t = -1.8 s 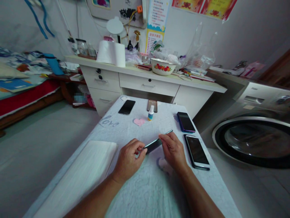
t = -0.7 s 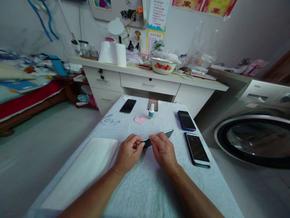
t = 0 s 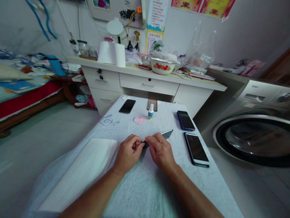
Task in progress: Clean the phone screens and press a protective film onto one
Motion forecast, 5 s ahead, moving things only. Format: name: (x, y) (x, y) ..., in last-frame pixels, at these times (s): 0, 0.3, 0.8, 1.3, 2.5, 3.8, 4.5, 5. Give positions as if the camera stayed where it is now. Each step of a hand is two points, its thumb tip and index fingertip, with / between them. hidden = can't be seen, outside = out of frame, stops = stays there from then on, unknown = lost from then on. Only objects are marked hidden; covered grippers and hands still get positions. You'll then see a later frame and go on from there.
left hand: (142, 143)/(142, 145) (142, 143)/(142, 144) (142, 142)/(142, 144) (143, 142)/(142, 144) (142, 140)/(143, 140) stops
right hand: (150, 142)/(144, 139) (159, 137)/(153, 134) (171, 132)/(166, 129) (174, 129)/(170, 128) (173, 129)/(170, 129) (172, 131)/(170, 131) (170, 131)/(165, 129) (163, 134)/(158, 130)

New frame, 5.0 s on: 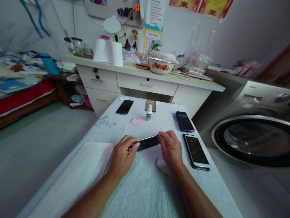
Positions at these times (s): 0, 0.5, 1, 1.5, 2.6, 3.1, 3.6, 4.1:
right hand: (162, 137)/(157, 133) (163, 136)/(158, 133) (163, 137)/(158, 134) (151, 143)/(145, 141) (152, 143)/(146, 140) (144, 148)/(137, 144) (156, 142)/(149, 139) (147, 146)/(140, 143)

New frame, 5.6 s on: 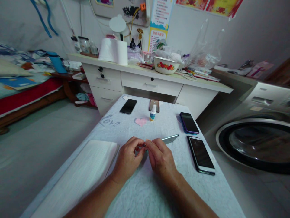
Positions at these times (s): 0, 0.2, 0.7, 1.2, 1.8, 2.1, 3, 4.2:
right hand: (149, 147)/(144, 146) (150, 147)/(144, 145) (158, 145)/(152, 142) (148, 149)/(142, 145) (163, 144)/(156, 140) (168, 142)/(161, 139) (179, 136)/(174, 134) (156, 145)/(150, 143)

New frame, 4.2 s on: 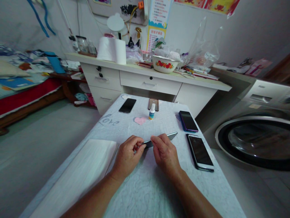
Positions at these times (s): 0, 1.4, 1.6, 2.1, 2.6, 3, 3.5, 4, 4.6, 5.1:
right hand: (155, 143)/(149, 141) (153, 145)/(146, 141) (149, 146)/(142, 143) (152, 145)/(146, 141) (149, 146)/(143, 143) (149, 145)/(143, 143) (151, 145)/(146, 142) (149, 146)/(143, 144) (157, 143)/(151, 141) (148, 146)/(142, 145)

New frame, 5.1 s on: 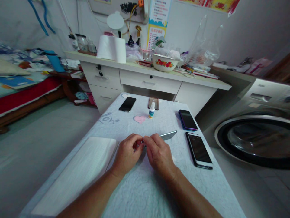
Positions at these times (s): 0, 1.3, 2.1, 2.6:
right hand: (148, 143)/(142, 142) (164, 137)/(159, 134) (175, 132)/(171, 130) (176, 131)/(173, 130)

